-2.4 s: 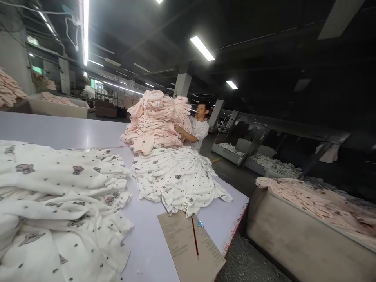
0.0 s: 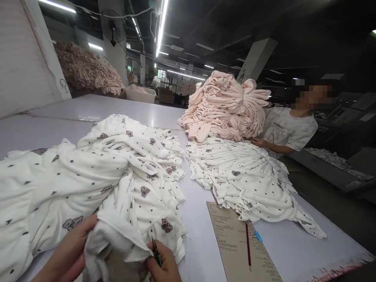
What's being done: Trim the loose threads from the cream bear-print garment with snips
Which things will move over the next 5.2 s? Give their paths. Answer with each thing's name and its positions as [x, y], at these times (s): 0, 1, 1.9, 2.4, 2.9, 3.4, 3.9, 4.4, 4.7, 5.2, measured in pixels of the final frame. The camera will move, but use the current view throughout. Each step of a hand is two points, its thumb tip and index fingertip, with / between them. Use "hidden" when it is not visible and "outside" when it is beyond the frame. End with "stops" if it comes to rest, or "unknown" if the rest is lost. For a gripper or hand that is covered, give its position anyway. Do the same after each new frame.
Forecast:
green-handled thread snips: [156, 252] [166, 247] [160, 259] [156, 271] [195, 254] [195, 255] [159, 250] [167, 245] [169, 242] [186, 231]
cream bear-print garment: [120, 235] [126, 236] [122, 236] [118, 236] [95, 232] [132, 231] [132, 233] [137, 235] [134, 236] [137, 241]
left hand: [114, 217]/[119, 209] [144, 245]/[146, 246] [135, 253]/[137, 258] [136, 260]/[143, 267] [126, 207]/[128, 206] [157, 244]/[158, 245] [130, 234]/[126, 247] [131, 229]/[130, 240] [131, 235]/[131, 210] [139, 213]/[127, 232]
right hand: [146, 251]/[142, 253] [153, 239]/[150, 254] [153, 260]/[152, 277] [146, 268]/[147, 281] [187, 246]/[187, 264] [187, 248]/[184, 261] [149, 241]/[145, 247] [160, 236]/[157, 227] [161, 236]/[155, 241] [173, 227]/[172, 221]

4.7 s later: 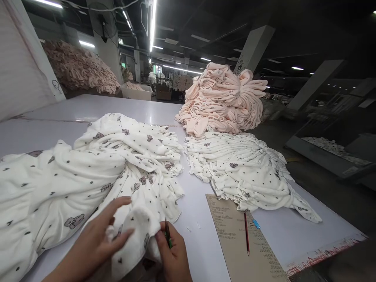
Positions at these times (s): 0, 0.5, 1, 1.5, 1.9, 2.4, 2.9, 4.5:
green-handled thread snips: [167, 234] [183, 223] [175, 242] [174, 243] [159, 257] [162, 258] [161, 261] [186, 234]
cream bear-print garment: [135, 231] [138, 237] [115, 233] [130, 232] [128, 229] [126, 231] [124, 233] [100, 234]
left hand: [130, 229]/[129, 206] [136, 208]/[125, 227] [98, 195]/[97, 193] [152, 238]/[152, 244] [149, 238]/[147, 245] [149, 242]/[149, 247] [136, 253]/[147, 253] [129, 216]/[133, 210]
right hand: [158, 229]/[153, 234] [171, 220]/[170, 215] [162, 242]/[162, 248] [165, 233]/[161, 244] [148, 255]/[147, 259] [153, 252]/[150, 265] [156, 258]/[154, 277] [178, 227]/[178, 228]

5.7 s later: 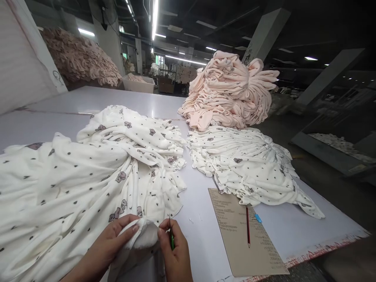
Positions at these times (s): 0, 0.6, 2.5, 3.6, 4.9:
green-handled thread snips: [172, 237] [163, 251] [165, 221] [175, 223] [158, 251]
cream bear-print garment: [135, 227] [138, 228] [121, 226] [138, 225] [130, 221]
left hand: [143, 222]/[144, 225] [148, 228]/[147, 232] unknown
right hand: [159, 228]/[159, 230] [155, 246]/[153, 255] [160, 223]/[162, 216] [165, 220]/[162, 232] [148, 251]/[151, 257]

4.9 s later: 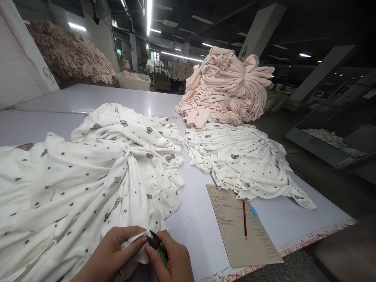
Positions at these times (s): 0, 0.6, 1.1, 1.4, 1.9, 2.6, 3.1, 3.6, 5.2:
green-handled thread snips: [158, 248] [159, 253] [164, 251] [160, 249] [165, 251] [161, 258] [165, 256] [161, 254] [140, 263]
left hand: [151, 236]/[150, 252] [144, 247]/[149, 249] [146, 244]/[149, 252] [147, 245]/[154, 249] [134, 242]/[147, 234] [137, 249]/[148, 238] [141, 245]/[149, 241] [145, 246]/[150, 249] unknown
right hand: [148, 248]/[151, 254] [150, 250]/[151, 267] [153, 249]/[155, 262] [149, 249]/[154, 261] [153, 252]/[159, 263] [149, 261]/[152, 266] [153, 254]/[152, 266] [150, 251]/[151, 260] [135, 273]/[138, 263]

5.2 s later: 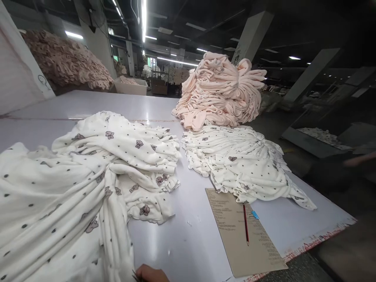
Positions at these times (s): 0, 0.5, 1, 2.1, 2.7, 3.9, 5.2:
green-handled thread snips: [137, 277] [147, 250] [157, 222] [150, 241] [146, 249] [148, 262] [150, 267]
cream bear-print garment: hidden hidden [121, 226] [114, 231] [113, 232] [116, 236] [112, 240]

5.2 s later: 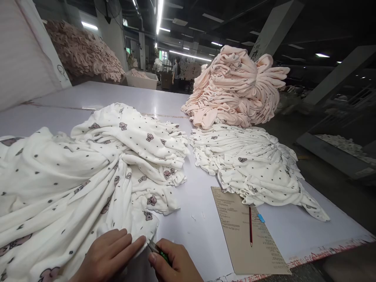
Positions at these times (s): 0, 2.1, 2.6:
green-handled thread snips: [159, 252] [162, 215] [164, 217]
left hand: [134, 252]/[143, 239] [123, 204]/[121, 215] [144, 218]/[146, 229]
right hand: [149, 252]/[158, 267] [156, 212]/[155, 225] [154, 214]/[155, 217]

